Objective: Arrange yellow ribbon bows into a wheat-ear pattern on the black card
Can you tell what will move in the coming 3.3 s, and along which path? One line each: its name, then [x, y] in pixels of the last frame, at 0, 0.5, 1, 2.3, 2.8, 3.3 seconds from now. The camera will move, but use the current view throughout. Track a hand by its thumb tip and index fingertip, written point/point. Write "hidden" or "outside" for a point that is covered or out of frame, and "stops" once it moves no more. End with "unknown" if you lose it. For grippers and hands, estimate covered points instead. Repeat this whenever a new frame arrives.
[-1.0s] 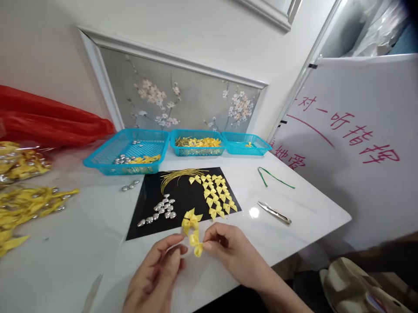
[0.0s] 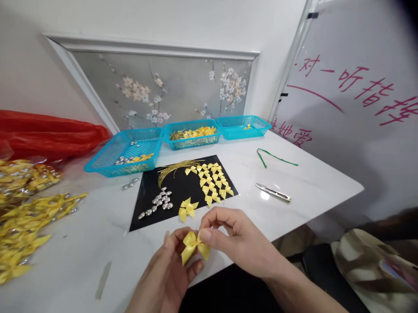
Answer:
yellow ribbon bow: [195, 245] [187, 254] [186, 255] [190, 179] [186, 179] [186, 179]
left hand: [180, 225]/[194, 234] [188, 247]/[190, 258] [159, 244]/[183, 248] unknown
right hand: [198, 231]/[201, 239] [190, 236]/[196, 247] [190, 242]/[197, 254] [193, 173]/[196, 173] [194, 200]/[188, 205] [199, 211]/[191, 217]

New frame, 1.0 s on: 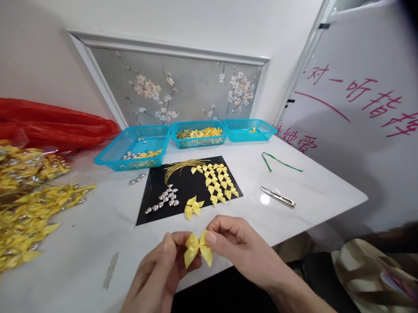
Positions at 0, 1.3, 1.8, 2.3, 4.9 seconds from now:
yellow ribbon bow: [199, 248] [197, 177] [193, 177] stops
yellow ribbon bow: [195, 203] [195, 203] [195, 203] [195, 204] [196, 185]
right hand: [202, 236]/[207, 248] [200, 171]/[202, 172] [200, 198]/[194, 202] [204, 209]/[197, 214] [200, 177]/[204, 179]

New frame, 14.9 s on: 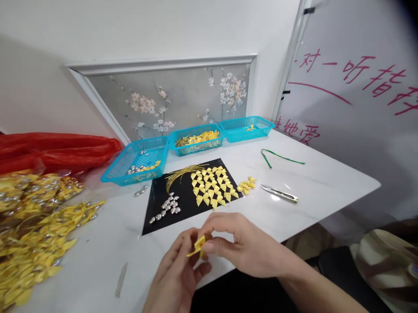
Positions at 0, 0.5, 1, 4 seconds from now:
yellow ribbon bow: [199, 247] [197, 251] [195, 249] [201, 212]
right hand: [201, 246]/[197, 256] [194, 238]/[198, 254] [191, 236]/[195, 247] [209, 205]/[202, 212]

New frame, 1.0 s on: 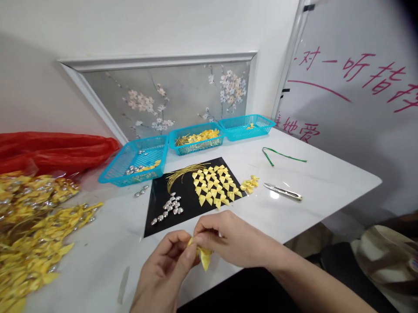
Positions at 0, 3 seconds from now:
yellow ribbon bow: [202, 251] [205, 213]
left hand: [196, 242]/[195, 243] [194, 241]/[193, 228]
right hand: [197, 238]/[202, 249] [213, 205]/[205, 212]

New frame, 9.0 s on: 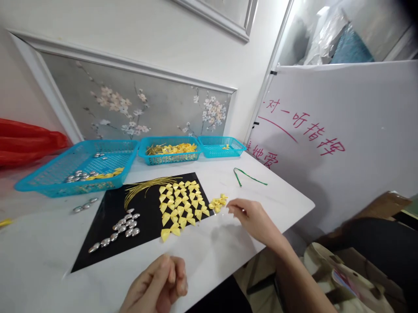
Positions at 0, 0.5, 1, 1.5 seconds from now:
yellow ribbon bow: [222, 200] [223, 198] [190, 235] [173, 283]
right hand: [233, 208]/[225, 212] [222, 195]/[223, 195] [190, 242]/[196, 234] [178, 259]/[167, 280]

